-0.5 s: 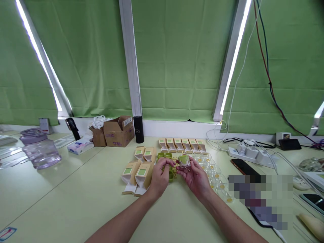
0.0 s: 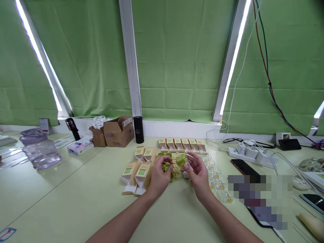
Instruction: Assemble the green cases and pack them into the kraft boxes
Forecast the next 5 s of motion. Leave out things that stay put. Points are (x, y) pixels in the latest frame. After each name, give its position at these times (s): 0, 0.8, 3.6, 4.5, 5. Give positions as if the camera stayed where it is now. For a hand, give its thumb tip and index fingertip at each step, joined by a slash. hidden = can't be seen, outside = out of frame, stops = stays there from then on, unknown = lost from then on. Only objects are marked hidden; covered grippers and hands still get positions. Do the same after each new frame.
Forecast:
small clear case with green lid: (182, 162) (179, 164) (183, 188) stops
small kraft box with green label: (163, 144) (163, 144) (163, 139) (188, 152) (188, 155)
left hand: (173, 164)/(172, 162) (177, 171)/(179, 157) (161, 146)/(165, 140) (167, 185)/(181, 179) (177, 168)/(174, 150)
right hand: (185, 164)/(189, 154) (181, 169)/(186, 155) (193, 161)/(191, 155) (191, 154)/(188, 152) (184, 162)/(186, 154)

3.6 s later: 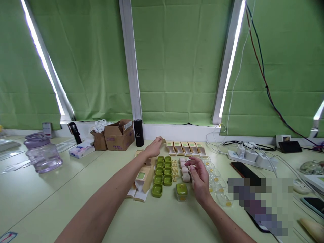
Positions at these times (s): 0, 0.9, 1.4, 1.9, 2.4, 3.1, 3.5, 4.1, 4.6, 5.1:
small kraft box with green label: (162, 142) (186, 155) (185, 158) (177, 166) (171, 167) (166, 154) (171, 160) (176, 161) stops
left hand: (160, 149)/(165, 143) (166, 189)/(180, 182) (175, 171)/(172, 154) (171, 169)/(175, 158) (173, 176)/(169, 158) (164, 161)/(157, 149) (167, 162)/(163, 155) (172, 171)/(172, 158) (171, 168)/(170, 158) (172, 168)/(171, 160)
right hand: (192, 164)/(189, 159) (189, 158)/(187, 155) (182, 165)/(184, 158) (186, 171)/(186, 155) (186, 168)/(186, 157) (185, 171)/(184, 159) (181, 172)/(175, 162) (185, 167)/(179, 159) (181, 172)/(178, 160) (180, 172)/(178, 161)

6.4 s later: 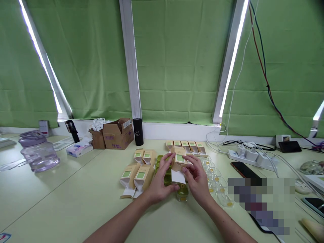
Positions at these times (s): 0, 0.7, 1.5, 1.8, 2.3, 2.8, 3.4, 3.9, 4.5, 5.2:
small kraft box with green label: (179, 161) (175, 160) (175, 160) (176, 161) (176, 161) (176, 161) (175, 161) (175, 154) (176, 164) (176, 175)
left hand: (181, 189)/(175, 154) (172, 170)/(170, 156) stops
right hand: (184, 167)/(183, 158) (182, 171)/(177, 160) (180, 173)/(177, 161) (181, 171)/(178, 160) (181, 171)/(178, 161) (181, 170)/(178, 161) (181, 170)/(178, 162) (180, 171)/(176, 161) (181, 178)/(175, 167) (191, 200)/(188, 192)

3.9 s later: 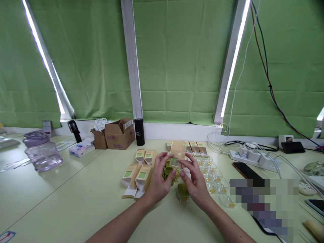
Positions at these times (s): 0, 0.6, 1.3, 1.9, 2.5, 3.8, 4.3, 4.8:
small clear case with green lid: (183, 192) (183, 192) (189, 192) (199, 161) (194, 162) (184, 176) (183, 178) (180, 184)
small kraft box with green label: (177, 155) (177, 164) (177, 175) (182, 189) (183, 190) (181, 191) stops
right hand: (181, 171)/(178, 161) (182, 178)/(176, 168) (193, 200)/(189, 193) (198, 163)/(198, 153) (195, 164)/(194, 154) (187, 181)/(184, 171) (186, 184)/(183, 174) (185, 190)/(182, 182)

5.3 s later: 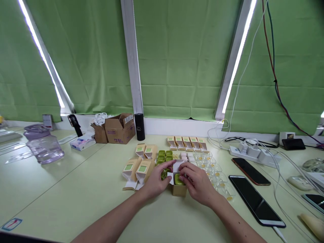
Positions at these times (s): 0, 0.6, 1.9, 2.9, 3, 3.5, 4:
left hand: (170, 178)/(176, 161) (170, 179)/(176, 161) (175, 175)/(176, 162) (178, 178)/(176, 165) (178, 178)/(176, 165) (177, 178)/(173, 164) (178, 177)/(177, 171)
right hand: (183, 177)/(181, 180) (182, 177)/(181, 182) (190, 170)/(187, 161) (182, 175)/(182, 164) (182, 175)/(182, 165) (181, 175)/(182, 166) (185, 172)/(184, 166)

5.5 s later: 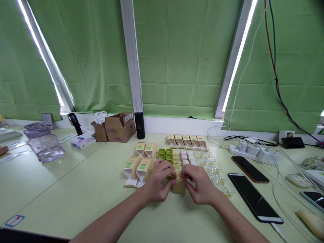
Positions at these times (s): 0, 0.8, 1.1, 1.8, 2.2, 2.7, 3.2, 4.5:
left hand: (173, 182)/(174, 182) (173, 183)/(173, 185) (173, 180)/(175, 181) (169, 173)/(176, 172) (168, 177)/(176, 174) (169, 174)/(173, 176) (185, 191)/(188, 170) (165, 139)/(164, 134)
right hand: (187, 184)/(185, 183) (187, 184)/(187, 186) (189, 184)/(186, 182) (189, 182)/(182, 165) (194, 184)/(180, 165) (198, 169)/(188, 160) (200, 169)/(191, 160) (192, 167)/(186, 161)

